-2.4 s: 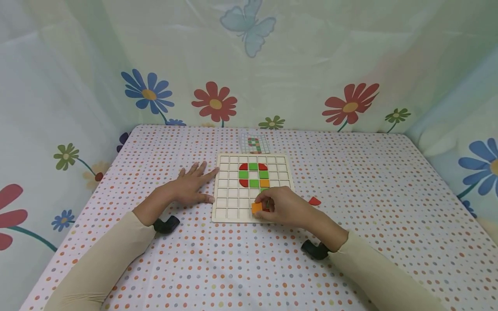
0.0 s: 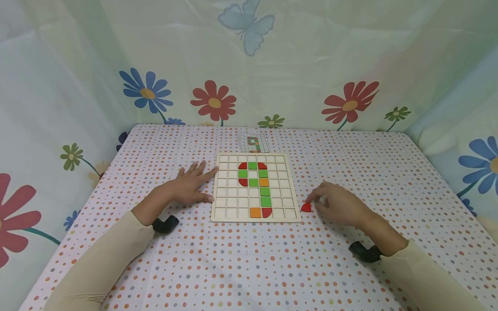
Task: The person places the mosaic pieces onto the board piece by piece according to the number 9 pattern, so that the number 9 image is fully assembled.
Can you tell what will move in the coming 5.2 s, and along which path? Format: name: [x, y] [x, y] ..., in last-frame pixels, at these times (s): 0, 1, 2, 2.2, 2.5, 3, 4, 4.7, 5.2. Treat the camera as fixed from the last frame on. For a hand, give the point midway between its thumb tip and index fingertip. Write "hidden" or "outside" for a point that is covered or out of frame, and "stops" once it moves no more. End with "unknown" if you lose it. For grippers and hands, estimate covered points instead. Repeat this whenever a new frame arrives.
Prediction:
red quarter-circle mosaic tile: [307, 207] [306, 208] [312, 210] [311, 212] [305, 211] [306, 217] [310, 220] [283, 213] [251, 212]
right hand: [323, 205] [316, 211] [329, 209] [329, 219] [325, 221] [322, 219] [321, 223] [294, 216] [264, 215]

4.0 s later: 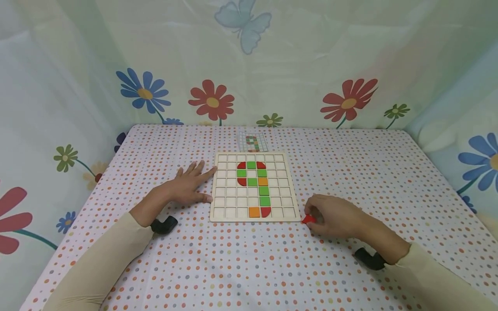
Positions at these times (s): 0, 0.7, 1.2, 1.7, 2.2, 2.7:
red quarter-circle mosaic tile: [309, 219] [282, 212] [250, 211] [245, 210] stops
right hand: [320, 222] [293, 215] [263, 215] [256, 215] [259, 220] [284, 218]

